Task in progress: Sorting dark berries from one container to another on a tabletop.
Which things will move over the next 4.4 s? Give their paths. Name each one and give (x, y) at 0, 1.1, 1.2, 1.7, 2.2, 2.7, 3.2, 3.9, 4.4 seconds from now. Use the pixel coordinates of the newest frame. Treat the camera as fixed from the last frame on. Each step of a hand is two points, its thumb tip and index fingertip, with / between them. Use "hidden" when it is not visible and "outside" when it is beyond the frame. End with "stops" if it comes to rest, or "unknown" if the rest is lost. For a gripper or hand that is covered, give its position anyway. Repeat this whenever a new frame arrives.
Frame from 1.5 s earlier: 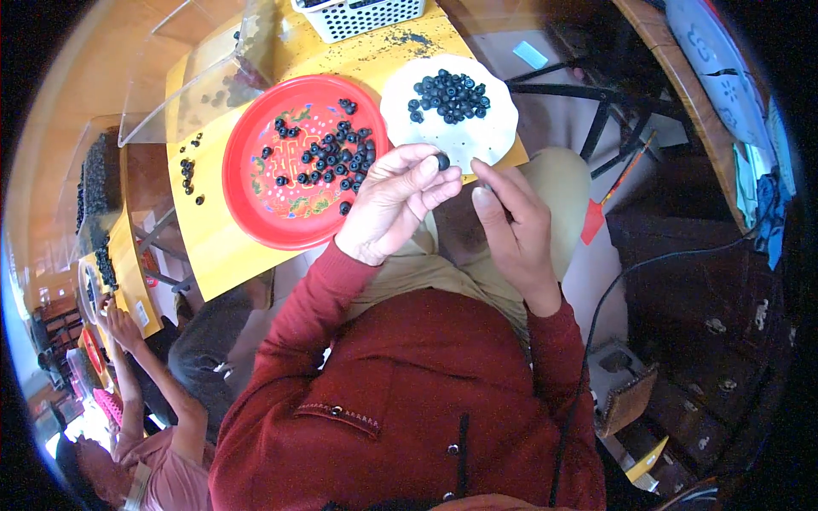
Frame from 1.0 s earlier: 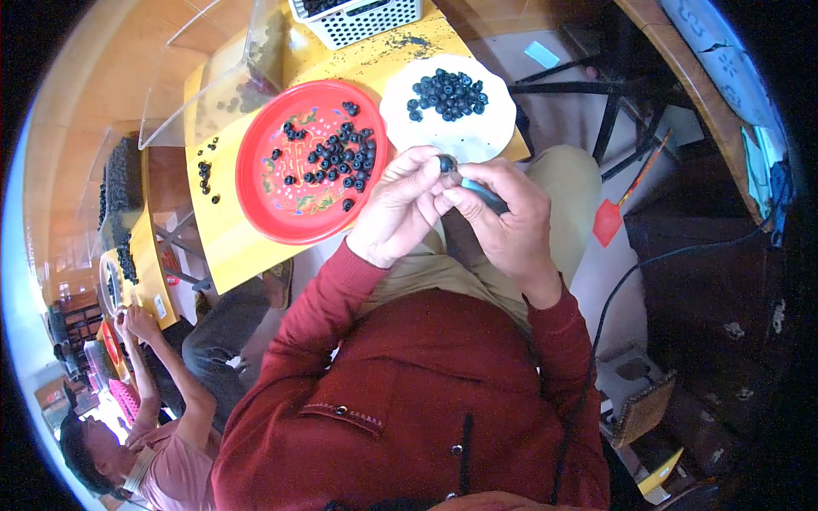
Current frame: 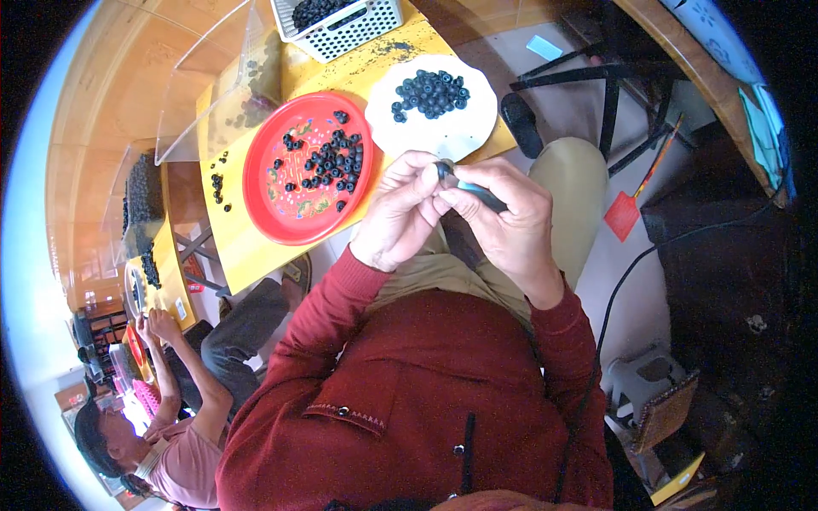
small teal-handled knife: (477, 193) (493, 204) (495, 201) (521, 206) (535, 220) (535, 221) (524, 212) (511, 200) (497, 187)
dark berry: (442, 169) (446, 220) (425, 221) (345, 137) hidden hidden hidden hidden hidden
dark berry: hidden hidden hidden hidden hidden (414, 130) (438, 135) (459, 159) (472, 168)
left hand: (427, 171)/(434, 161) (438, 213)/(432, 206) (418, 221)/(410, 211) (345, 146)/(342, 135) (402, 129)/(404, 120) (408, 137)/(417, 128) (430, 140)/(433, 127) (442, 159)/(453, 147) (459, 167)/(468, 158)
right hand: (451, 193)/(463, 171) (459, 210)/(450, 210) (462, 202)/(456, 202) (490, 201)/(486, 204) (505, 210)/(501, 214) (509, 211)/(503, 215) (509, 205)/(505, 192) (510, 193)/(502, 170) (498, 195)/(498, 162)

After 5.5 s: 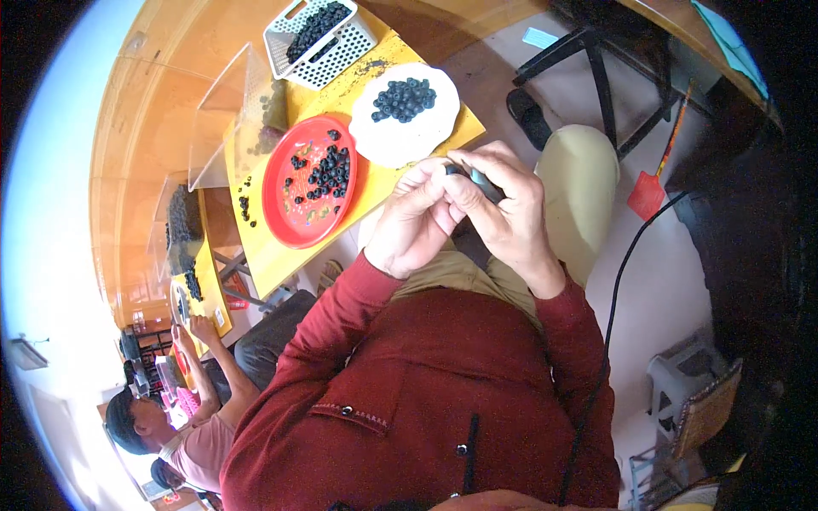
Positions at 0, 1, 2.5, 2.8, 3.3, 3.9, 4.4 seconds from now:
small teal-handled knife: (482, 183) (484, 189) (513, 182) (510, 182) (495, 174) (424, 172) (429, 172)
dark berry: (452, 170) (433, 183) hidden hidden hidden hidden hidden
dark berry: hidden hidden (389, 121) (385, 133) (390, 134) (398, 157) (391, 176)
left hand: (435, 171)/(450, 161) (416, 182)/(432, 175) (381, 131)/(379, 120) (387, 141)/(386, 128) (378, 143)/(383, 129) (387, 161)/(390, 149) (385, 182)/(386, 172)
right hand: (458, 178)/(457, 154) (454, 186)/(440, 177) (487, 175)/(481, 170) (485, 176)/(479, 173) (484, 172)/(487, 171) (410, 172)/(415, 156) (414, 171)/(418, 159)

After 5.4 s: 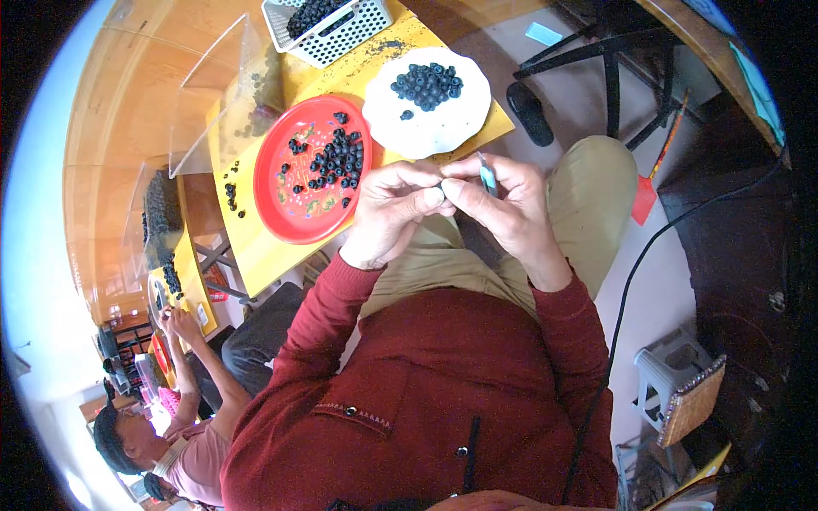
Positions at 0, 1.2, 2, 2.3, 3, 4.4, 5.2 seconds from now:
small teal-handled knife: (487, 176) (525, 179) (514, 176) (507, 177) (482, 182) (522, 179) (537, 181)
dark berry: (406, 115) (408, 114) (421, 130) (427, 140) (438, 159) (359, 141) hidden
left hand: (432, 197)/(436, 181) (403, 124)/(399, 114) (405, 138)/(411, 122) (408, 145)/(420, 128) (415, 159)/(430, 146) (357, 152)/(353, 139) (422, 124)/(422, 113)
right hand: (455, 181)/(444, 177) (499, 174)/(492, 167) (491, 173)/(487, 164) (488, 165)/(483, 145) (457, 185)/(465, 156) (498, 173)/(490, 174) (514, 171)/(508, 169)

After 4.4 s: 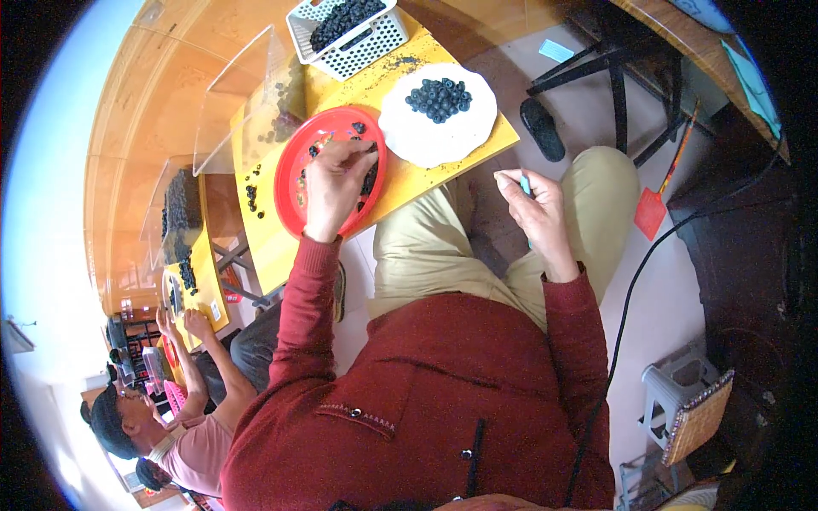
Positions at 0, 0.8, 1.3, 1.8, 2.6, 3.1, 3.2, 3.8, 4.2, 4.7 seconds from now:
small teal-handled knife: (525, 187) (540, 189) (540, 187) (543, 191) (540, 211) (533, 214) (525, 210) (453, 186) (461, 167) (479, 169)
dark berry: hidden hidden hidden (445, 135) (427, 178) (432, 175) (429, 172) (422, 178) (425, 176) (438, 173)
left hand: (372, 159)/(368, 147) (433, 135)/(433, 124) (439, 139)/(439, 127) (444, 148)/(449, 132) (427, 185)/(427, 170) (424, 178)/(428, 162) (423, 177)/(427, 161) (413, 184)/(418, 170) (412, 181)/(417, 169) (427, 176)/(434, 165)
right hand: (502, 180)/(496, 181) (518, 179)/(513, 177) (519, 178)/(513, 176) (524, 181)/(518, 186) (523, 206)/(524, 199) (519, 208)/(520, 197) (510, 208)/(513, 195) (424, 187)/(426, 170) (433, 171)/(433, 177) (453, 172)/(448, 169)

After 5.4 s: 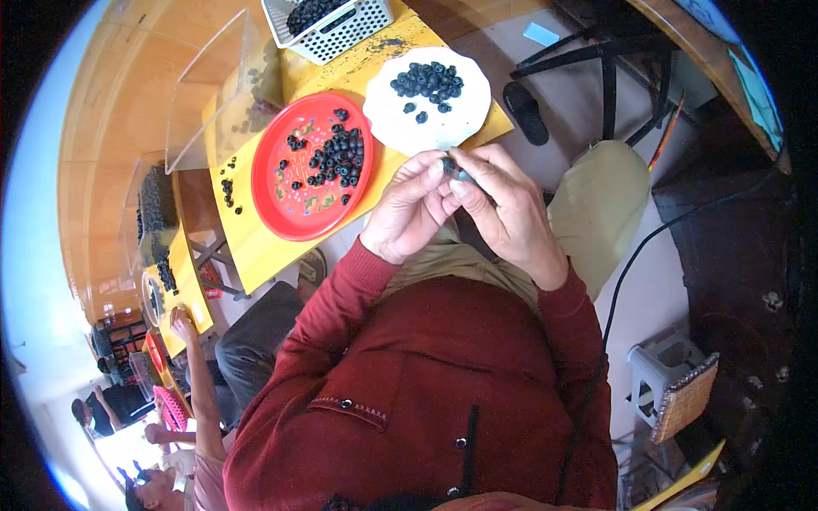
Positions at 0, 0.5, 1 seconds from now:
small teal-handled knife: (465, 176) (480, 175) (491, 186)
dark berry: (447, 166) (457, 175) (460, 179)
left hand: (434, 166)/(445, 152) (443, 177)/(453, 164) (447, 179)/(460, 164)
right hand: (461, 184)/(458, 152) (475, 183)/(470, 157) (478, 187)/(471, 162)

